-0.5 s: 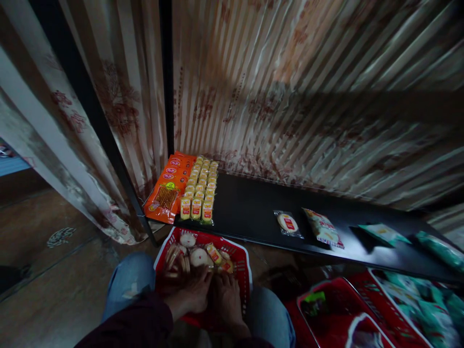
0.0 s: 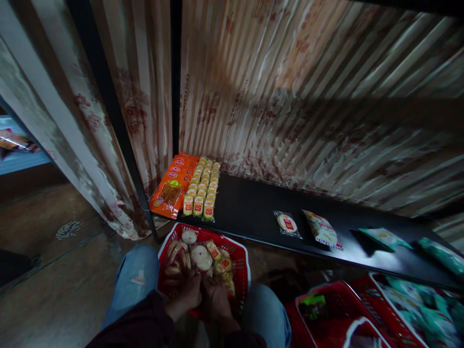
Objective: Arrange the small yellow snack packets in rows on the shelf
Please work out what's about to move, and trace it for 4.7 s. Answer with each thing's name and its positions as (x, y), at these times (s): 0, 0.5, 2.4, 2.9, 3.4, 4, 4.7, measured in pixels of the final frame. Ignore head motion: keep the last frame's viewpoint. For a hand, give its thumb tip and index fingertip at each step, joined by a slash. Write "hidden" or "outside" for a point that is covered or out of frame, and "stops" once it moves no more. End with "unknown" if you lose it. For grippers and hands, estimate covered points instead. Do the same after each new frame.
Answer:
small yellow snack packet with red label: (213, 250) (213, 250) (207, 254) stops
right hand: (206, 288)/(198, 281) (219, 270)/(218, 260) (208, 259)/(209, 252) (210, 260)/(203, 261) (210, 261)/(205, 259) (209, 260)/(210, 256) (208, 262)/(213, 257)

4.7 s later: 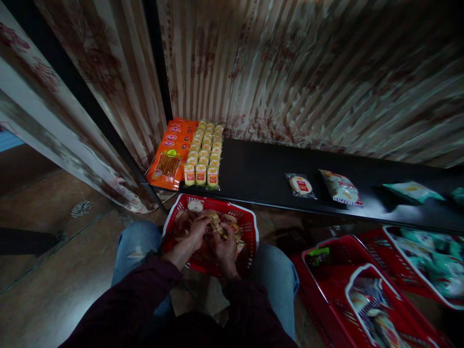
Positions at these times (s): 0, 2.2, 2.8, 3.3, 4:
small yellow snack packet with red label: (215, 224) (214, 226) (214, 224) (229, 221) (244, 183)
left hand: (213, 220)/(212, 215) (215, 223)/(217, 221) (215, 227)/(212, 222) (227, 228)/(229, 216) (235, 197)/(242, 184)
right hand: (217, 230)/(221, 225) (217, 231)/(220, 227) (212, 234)/(213, 227) (230, 232)/(230, 224) (244, 193)/(245, 186)

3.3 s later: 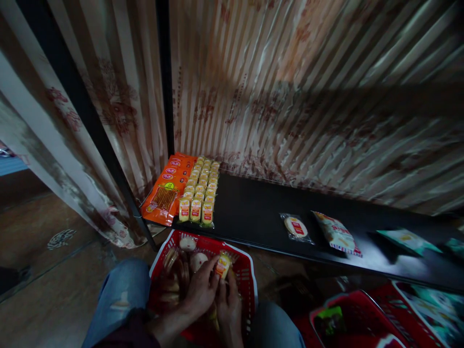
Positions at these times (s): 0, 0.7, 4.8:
small yellow snack packet with red label: (222, 266) (237, 223) (223, 170)
left hand: (219, 275)/(222, 259) (229, 238)/(235, 224) (239, 176)/(234, 174)
right hand: (222, 280)/(223, 270) (238, 233)/(239, 225) (224, 180)/(221, 183)

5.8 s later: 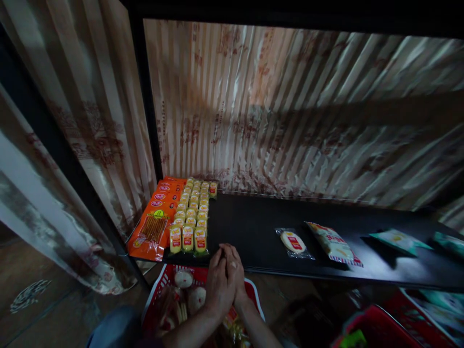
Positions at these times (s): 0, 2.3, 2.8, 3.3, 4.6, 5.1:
small yellow snack packet with red label: hidden hidden hidden (203, 307) (205, 312) (210, 316)
left hand: (231, 265)/(233, 253) outside/(184, 340) unknown
right hand: (226, 260)/(217, 248) (209, 340)/(209, 339) outside/(190, 329) (202, 310)/(202, 297) unknown

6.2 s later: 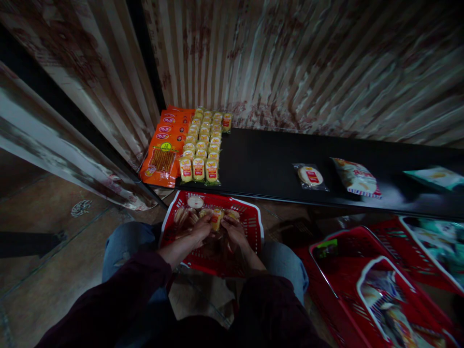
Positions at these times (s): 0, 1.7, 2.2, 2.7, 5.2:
left hand: (215, 226)/(219, 220) (213, 217)/(212, 213) unknown
right hand: (220, 220)/(222, 218) (218, 218)/(218, 216) (218, 217)/(219, 216) (216, 219)/(218, 219) (221, 232)/(222, 223)

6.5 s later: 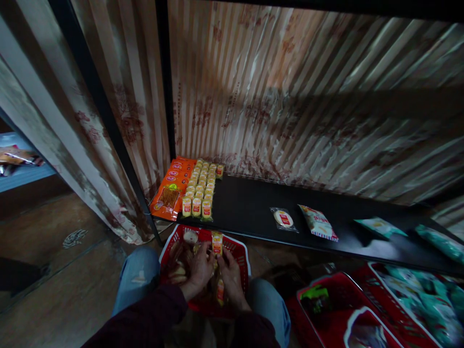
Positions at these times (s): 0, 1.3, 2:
small yellow snack packet with red label: (217, 244) (225, 210) (226, 198)
left hand: (211, 254)/(212, 246) (223, 221)/(222, 212) (227, 208)/(226, 204)

